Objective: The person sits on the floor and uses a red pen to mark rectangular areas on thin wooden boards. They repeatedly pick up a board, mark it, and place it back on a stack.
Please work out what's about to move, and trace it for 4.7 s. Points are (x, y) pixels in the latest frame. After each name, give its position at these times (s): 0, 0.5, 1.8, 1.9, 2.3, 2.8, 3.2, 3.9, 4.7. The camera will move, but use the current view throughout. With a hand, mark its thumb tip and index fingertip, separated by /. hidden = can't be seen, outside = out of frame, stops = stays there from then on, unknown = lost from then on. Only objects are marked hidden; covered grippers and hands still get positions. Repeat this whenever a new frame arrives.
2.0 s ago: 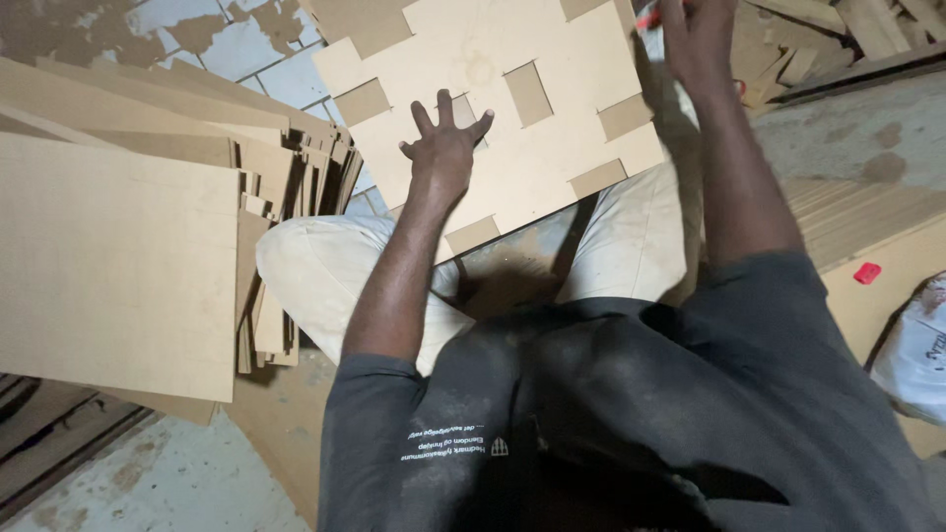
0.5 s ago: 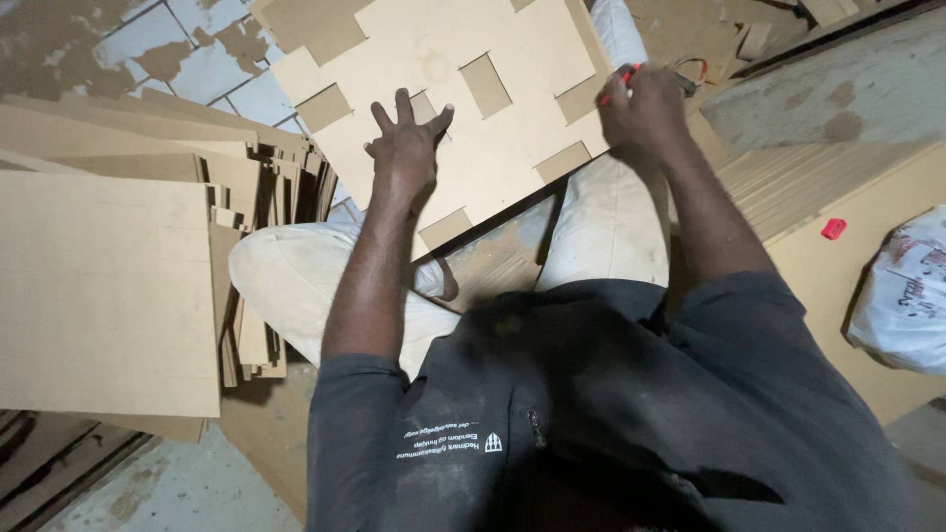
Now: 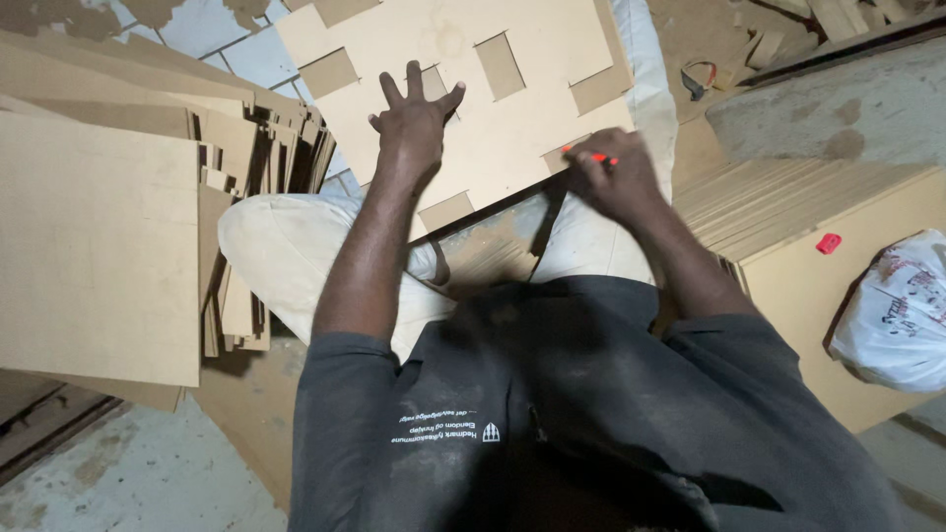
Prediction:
red pen: (591, 157) (576, 164) (564, 87) (577, 75) (556, 87) (515, 119) (532, 83) outside (663, 31)
notched wooden template with rectangular holes: (463, 77) (463, 77) (484, 50) (487, 34) (504, 42) (487, 46) (479, 47) (471, 47) (473, 29)
plain thin wooden board: (458, 66) (458, 66) (484, 90) (469, 92) (110, 253) (42, 292) (33, 264) stops
plain thin wooden board: hidden hidden (461, 50) (461, 50) (461, 50) (461, 50) (461, 50) (465, 28) (487, 28)
left hand: (417, 137)/(462, 89) (418, 138)/(463, 89) (380, 138)/(388, 127) (364, 146)/(362, 136) (34, 332)/(37, 337) (150, 330)/(151, 325) (294, 215)/(288, 223) (372, 86)/(343, 75) (330, 44)/(283, 41)
right hand: (582, 157)/(575, 157) (572, 168)/(565, 168) (560, 179)/(548, 104) (563, 167)/(552, 88) (549, 164)/(546, 103) (521, 180)/(512, 117) (524, 143)/(520, 65) (553, 30)/(597, 1) (610, 24)/(626, 17)

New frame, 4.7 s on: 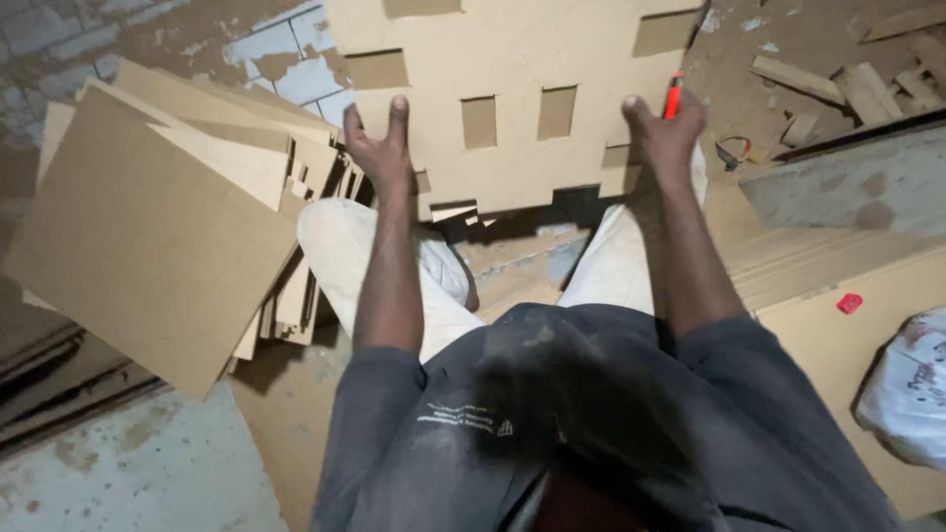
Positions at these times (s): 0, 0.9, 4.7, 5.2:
red pen: (673, 98) (663, 96) hidden (416, 98)
notched wooden template with rectangular holes: (517, 92) (510, 85) (529, 120) (529, 120)
plain thin wooden board: (517, 81) (506, 83) (525, 112) (525, 112)
left hand: (401, 91)/(367, 88) (403, 110)/(366, 101) (471, 167)/(467, 141) (483, 164)/(477, 146)
right hand: (627, 90)/(642, 85) (616, 68)/(647, 42) unknown

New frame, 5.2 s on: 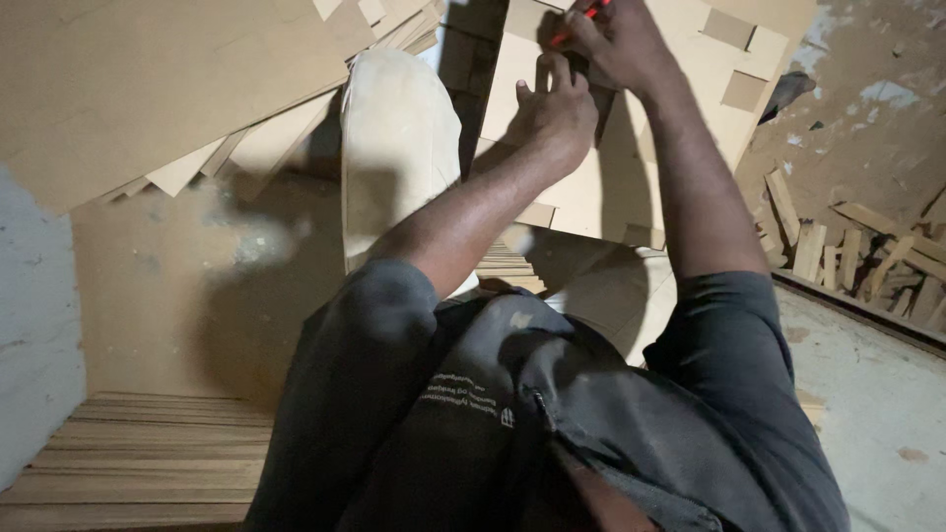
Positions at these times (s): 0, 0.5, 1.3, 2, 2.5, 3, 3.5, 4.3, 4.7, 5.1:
red pen: (578, 24) (593, 13) (530, 182) (515, 191) (540, 137) (525, 235) (541, 237) (618, 123) (622, 158) (614, 138)
left hand: (560, 133)/(565, 107) (550, 120)/(556, 99) (545, 98)/(556, 83) (539, 101)/(551, 85) (550, 105)/(557, 82) (555, 114)/(568, 69) (558, 112)/(566, 77) (572, 105)/(569, 107) (563, 106)/(565, 97) (565, 109)/(567, 102)
right hand: (559, 14)/(558, 13) (600, 5)/outside (512, 179)/(503, 163) (503, 194)/(501, 184) (525, 151)/(539, 152) (520, 239)/(515, 232) (536, 231)/(530, 225) (618, 110)/(609, 98) (615, 143)/(612, 145) (605, 127)/(596, 123)

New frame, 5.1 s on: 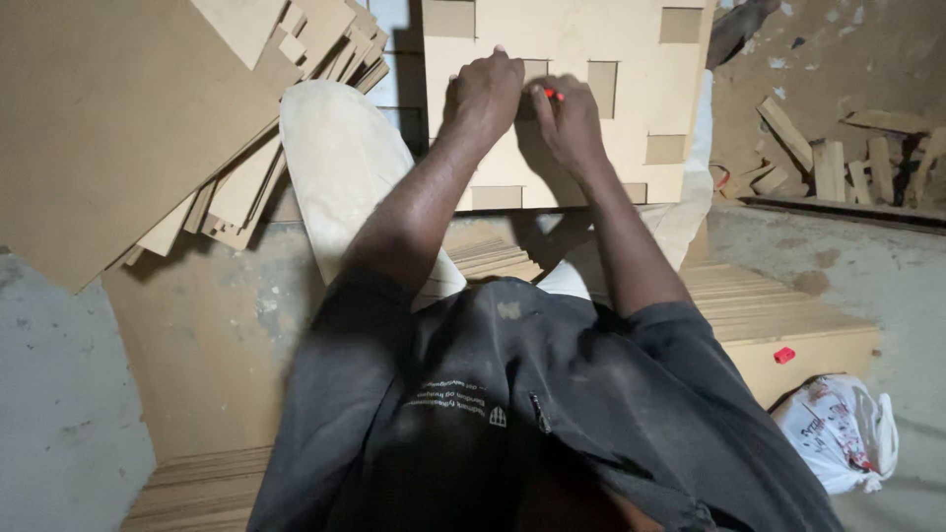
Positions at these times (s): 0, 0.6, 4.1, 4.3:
red pen: (551, 93) (626, 76) hidden hidden
left hand: (504, 83)/(505, 76) (515, 109)/(541, 63) (523, 139)/(566, 87) (525, 141)/(567, 87)
right hand: (539, 85)/(531, 85) (618, 72)/(604, 71) unknown

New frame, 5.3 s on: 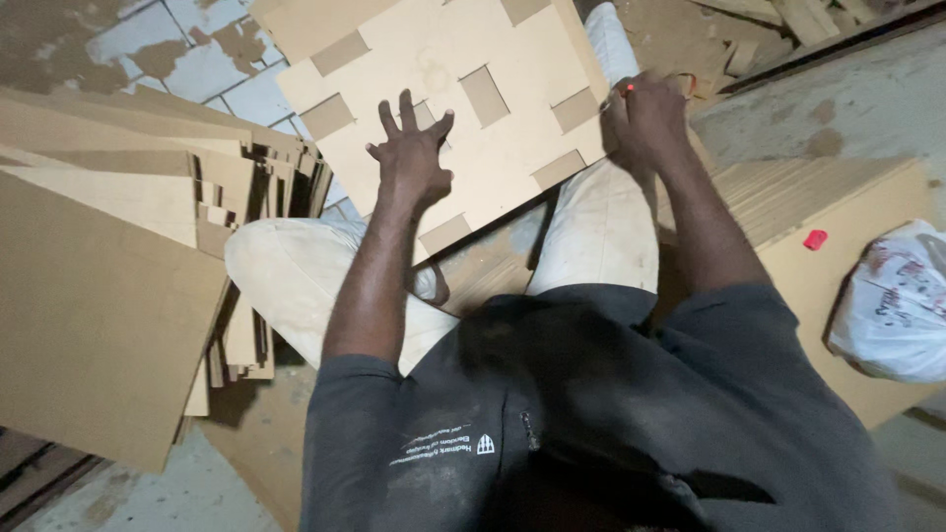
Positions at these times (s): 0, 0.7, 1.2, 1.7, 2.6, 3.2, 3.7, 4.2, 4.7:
red pen: (622, 92) (603, 169) (579, 170) (505, 157) (612, 149) (492, 141) (502, 117) (589, 42) (591, 46)
notched wooden template with rectangular holes: (451, 108) (451, 108) (451, 108) (466, 115) (575, 82) (457, 79) (440, 79) (438, 82) (449, 76)
plain thin wooden board: (443, 90) (443, 90) (443, 90) (460, 100) (396, 159) (40, 336) (49, 341) (45, 308) (45, 308)
plain thin wooden board: hidden hidden hidden hidden hidden (446, 79) (446, 79) (446, 79) (443, 57)
left hand: (442, 182)/(450, 116) (426, 182)/(451, 114) (438, 182)/(441, 113) (388, 174)/(348, 180) (364, 242)/(347, 215) (128, 373)/(145, 359) (162, 360)/(205, 349) (372, 142)/(301, 135) (378, 118)/(325, 115)
right hand: (607, 102)/(605, 108) (587, 170)/(583, 166) (571, 181)/(562, 176) (531, 212)/(506, 152) (582, 211)/(604, 142) (515, 196)/(505, 142) (501, 171)/(497, 123) (528, 61)/(588, 5) (544, 51)/(584, 30)

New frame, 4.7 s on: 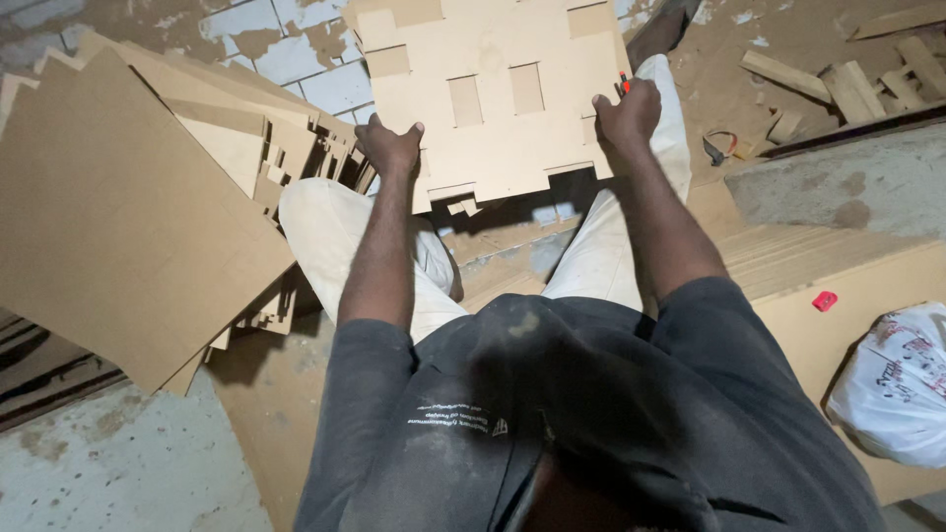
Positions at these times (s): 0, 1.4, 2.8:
red pen: (624, 84) (675, 97) (643, 109)
notched wooden template with rectangular holes: (497, 93) (513, 86) (512, 77)
plain thin wooden board: (491, 71) (510, 86) (503, 79)
left hand: (427, 116)/(382, 106) (382, 76)/(352, 65) (400, 103)/(368, 102)
right hand: (581, 82)/(620, 70) (627, 78)/(643, 68) (605, 82)/(635, 64)

